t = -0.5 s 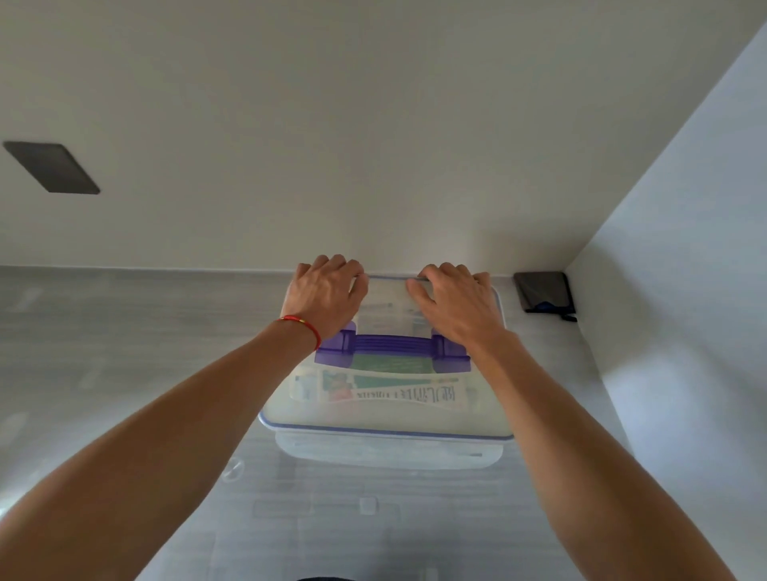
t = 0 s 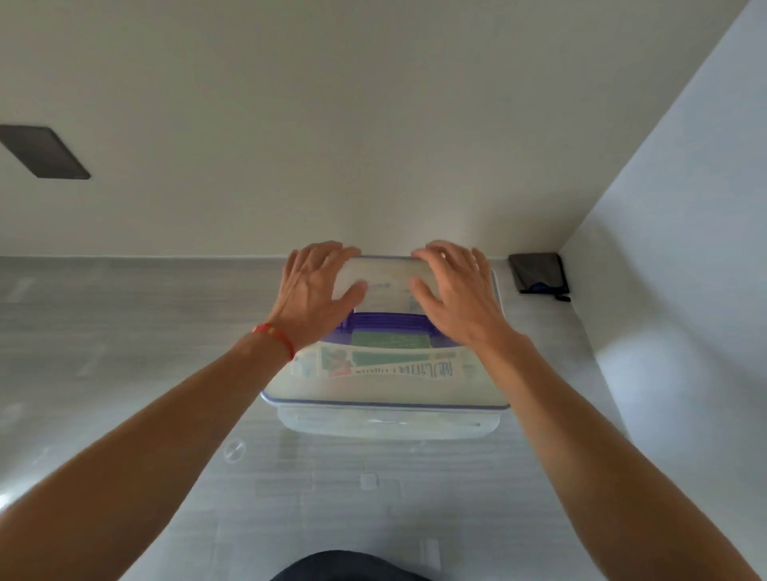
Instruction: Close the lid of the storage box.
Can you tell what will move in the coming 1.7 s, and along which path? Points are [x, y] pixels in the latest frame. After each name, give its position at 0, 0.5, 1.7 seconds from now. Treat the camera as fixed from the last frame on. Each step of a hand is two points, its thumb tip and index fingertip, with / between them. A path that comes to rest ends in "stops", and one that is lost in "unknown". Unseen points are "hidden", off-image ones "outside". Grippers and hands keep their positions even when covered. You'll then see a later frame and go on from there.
clear lidded storage box with purple handle: [388, 339] [390, 337] [438, 277]
left hand: [363, 286]/[356, 258] [353, 415]/[333, 338] [405, 311]/[397, 259]
right hand: [415, 280]/[419, 260] [420, 417]/[443, 344] [468, 316]/[484, 264]

